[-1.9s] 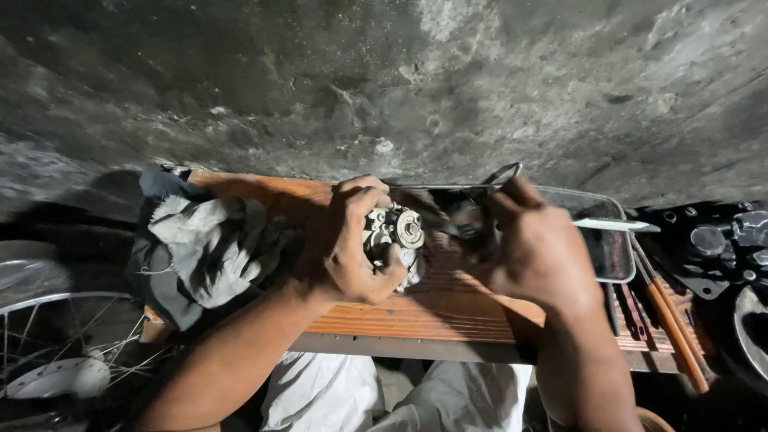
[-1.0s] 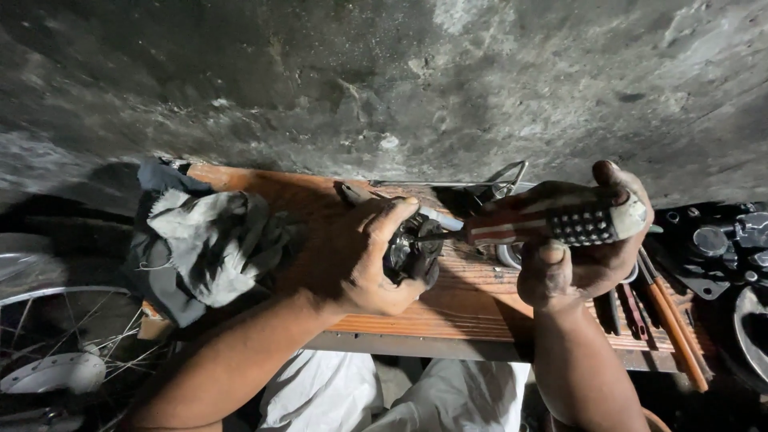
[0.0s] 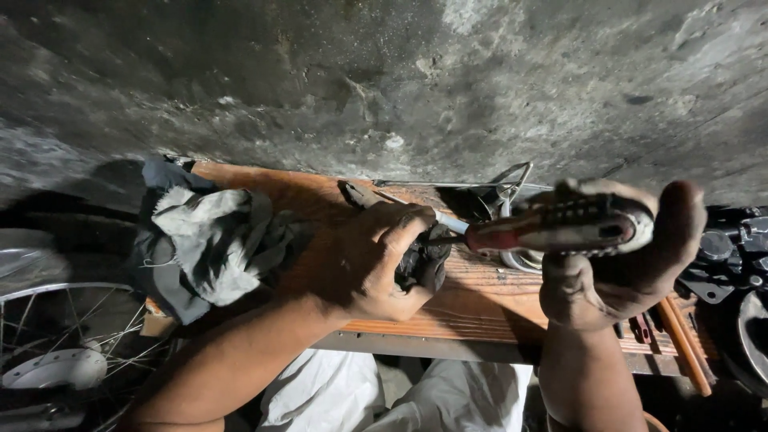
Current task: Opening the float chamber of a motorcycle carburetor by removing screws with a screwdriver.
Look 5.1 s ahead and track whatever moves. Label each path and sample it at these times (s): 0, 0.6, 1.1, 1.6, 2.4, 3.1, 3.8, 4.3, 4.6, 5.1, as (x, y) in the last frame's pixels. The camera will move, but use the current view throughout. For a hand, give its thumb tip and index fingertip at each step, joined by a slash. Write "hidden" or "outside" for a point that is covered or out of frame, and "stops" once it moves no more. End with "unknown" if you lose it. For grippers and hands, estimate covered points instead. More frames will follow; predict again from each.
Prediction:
screwdriver with American flag handle: (534, 232) (535, 235) (535, 233) (535, 231) (528, 234) (530, 228) (530, 221) (533, 228) (590, 215) (465, 237)
left hand: (438, 253)/(430, 212) (436, 255)/(426, 208) (438, 255)/(429, 205) (431, 258)/(422, 208) (430, 257)/(426, 204) (432, 256)/(422, 209) (433, 252)/(423, 209) (434, 254)/(420, 208) (429, 259)/(419, 205) (401, 234)/(403, 199)
right hand: (566, 258)/(694, 189) (596, 275)/(661, 188) (585, 279)/(660, 193) (587, 252)/(654, 190) (574, 269)/(648, 193) (588, 266)/(651, 189) (579, 250)/(657, 190) (567, 268)/(654, 181) (628, 234)/(741, 172) (455, 242)/(456, 194)

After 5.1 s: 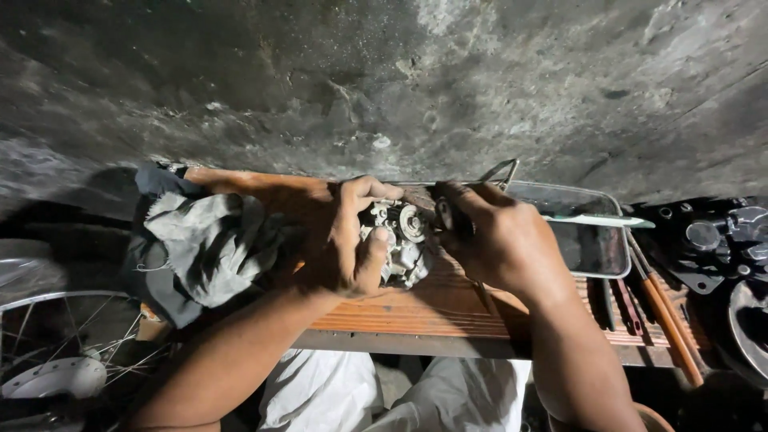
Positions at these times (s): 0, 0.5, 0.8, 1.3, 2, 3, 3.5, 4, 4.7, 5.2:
metal motorcycle carburetor: (397, 241) (393, 242) (394, 236) (390, 242) (394, 244) (401, 254) (396, 256) (392, 252) (382, 252) (383, 252)
screwdriver with American flag handle: (454, 230) (450, 235) hidden hidden hidden (454, 256) (454, 256) (441, 230) (462, 207) (473, 206)
left hand: (388, 228)/(390, 194) (383, 226)/(391, 191) (377, 224)/(394, 174) (378, 215)/(388, 172) (387, 224)/(387, 194) (398, 243)/(409, 207) (392, 270)/(403, 220) (388, 275)/(395, 216) (380, 272)/(391, 212) (377, 270)/(386, 219)
right hand: (444, 235)/(443, 189) (447, 243)/(441, 202) (382, 272)/(397, 198) (377, 260)/(380, 222) (382, 255)/(374, 210) (462, 197)/(453, 174) (472, 226)/(470, 200) (466, 251)/(467, 231) (464, 216)/(485, 175) (498, 187)/(493, 164)

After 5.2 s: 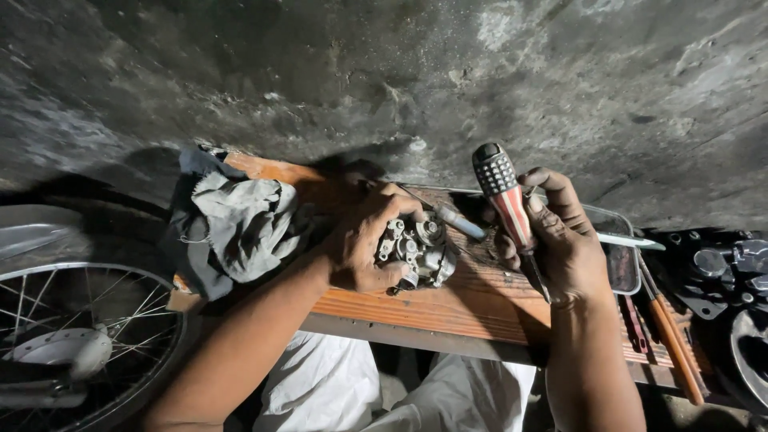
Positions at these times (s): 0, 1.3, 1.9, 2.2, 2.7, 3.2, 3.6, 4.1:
screwdriver with American flag handle: (511, 214) (476, 206) (548, 232) (485, 248) (530, 255) (541, 261) (544, 263) (505, 257)
left hand: (407, 267)/(421, 220) (413, 266)/(432, 201) (412, 274)/(430, 232) (423, 292)/(430, 234) (425, 284)/(415, 252) (418, 284)/(414, 248) (422, 283)/(419, 245) (429, 283)/(423, 238)
right hand: (532, 199)/(528, 178) (500, 221)/(506, 182) (599, 220)/(586, 209) (529, 238)/(517, 230) (580, 261)/(570, 246) (585, 276)/(562, 266) (577, 273)/(566, 269) (548, 253)/(550, 239)

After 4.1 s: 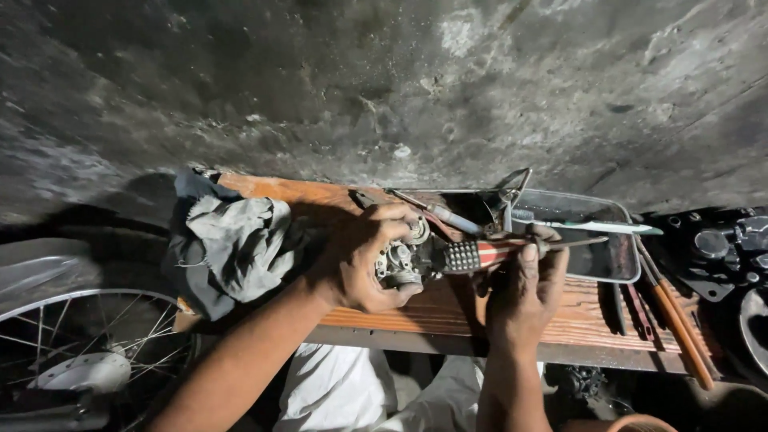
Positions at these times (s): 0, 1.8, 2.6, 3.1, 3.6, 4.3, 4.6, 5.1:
screwdriver with American flag handle: (494, 253) (427, 307) (474, 337) (489, 284) (488, 282) (490, 283) (473, 287) (473, 287)
long steel screwdriver with bent handle: (466, 190) (466, 190) (466, 190) (466, 190) (466, 190) (466, 190) (466, 190) (448, 187)
left hand: (420, 284)/(411, 240) (405, 274)/(410, 248) (414, 284)/(412, 237) (404, 285)/(414, 221) (405, 287)/(413, 213) (391, 244)/(407, 202) (399, 243)/(409, 202) (411, 286)/(416, 207)
right hand: (539, 246)/(541, 231) (394, 395)/(401, 383) (439, 352)/(443, 330) (430, 300)/(442, 271) (438, 307)/(442, 270) (446, 287)/(443, 270) (486, 241)/(491, 222) (467, 210)/(464, 204)

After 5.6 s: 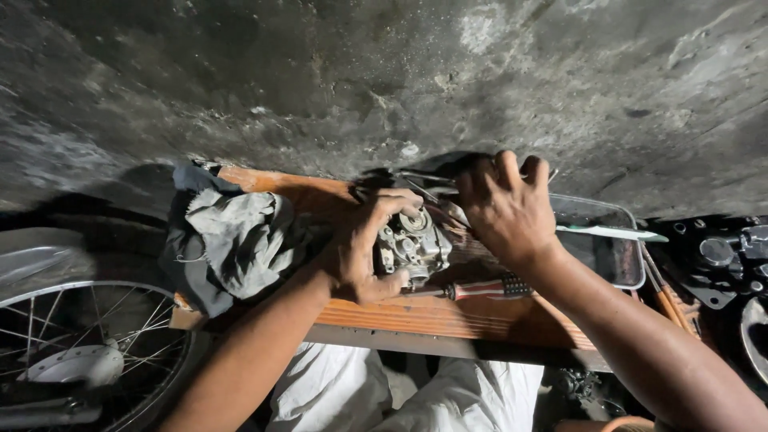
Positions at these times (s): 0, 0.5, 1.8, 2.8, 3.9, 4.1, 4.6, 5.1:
long steel screwdriver with bent handle: (456, 181) (486, 177) (521, 293) (482, 330) (471, 340) (465, 342) (463, 336) (471, 335)
left hand: (409, 273)/(416, 211) (401, 260)/(399, 212) (397, 271)/(408, 212) (415, 294)/(422, 228) (426, 294)/(423, 225) (427, 292)/(423, 225) (426, 286)/(416, 201) (425, 287)/(408, 192)
right hand: (479, 187)/(475, 183) (513, 181)/(503, 163) (538, 354)/(523, 277) (511, 352)/(493, 336) (504, 376)/(488, 347) (496, 382)/(492, 354) (493, 381)/(480, 348) (509, 381)/(493, 348)

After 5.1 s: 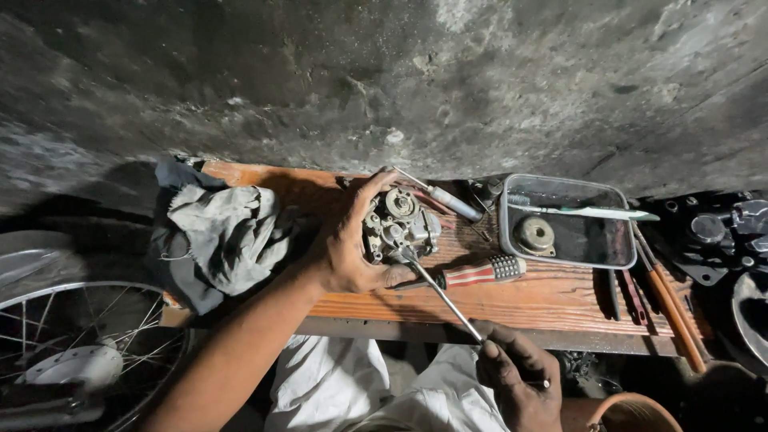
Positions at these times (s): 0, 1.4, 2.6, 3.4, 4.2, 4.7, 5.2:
metal motorcycle carburetor: (400, 227) (406, 243) (400, 253) (399, 256) (403, 255) (394, 255) (403, 255)
long steel screwdriver with bent handle: (463, 318) (463, 332) (475, 350) (480, 352) (481, 343) (476, 350) (475, 327)
left hand: (414, 272)/(392, 175) (430, 303)/(412, 205) (429, 295)/(394, 220) (414, 308)/(386, 230) (440, 287)/(386, 224) (431, 284)/(387, 232) (445, 287)/(395, 227)
right hand: (504, 363)/(488, 331) (496, 358)/(477, 334) (526, 409)/(483, 377) (547, 418)/(497, 379) (562, 392)/(534, 342) (540, 409)/(509, 391) (531, 412)/(503, 376)

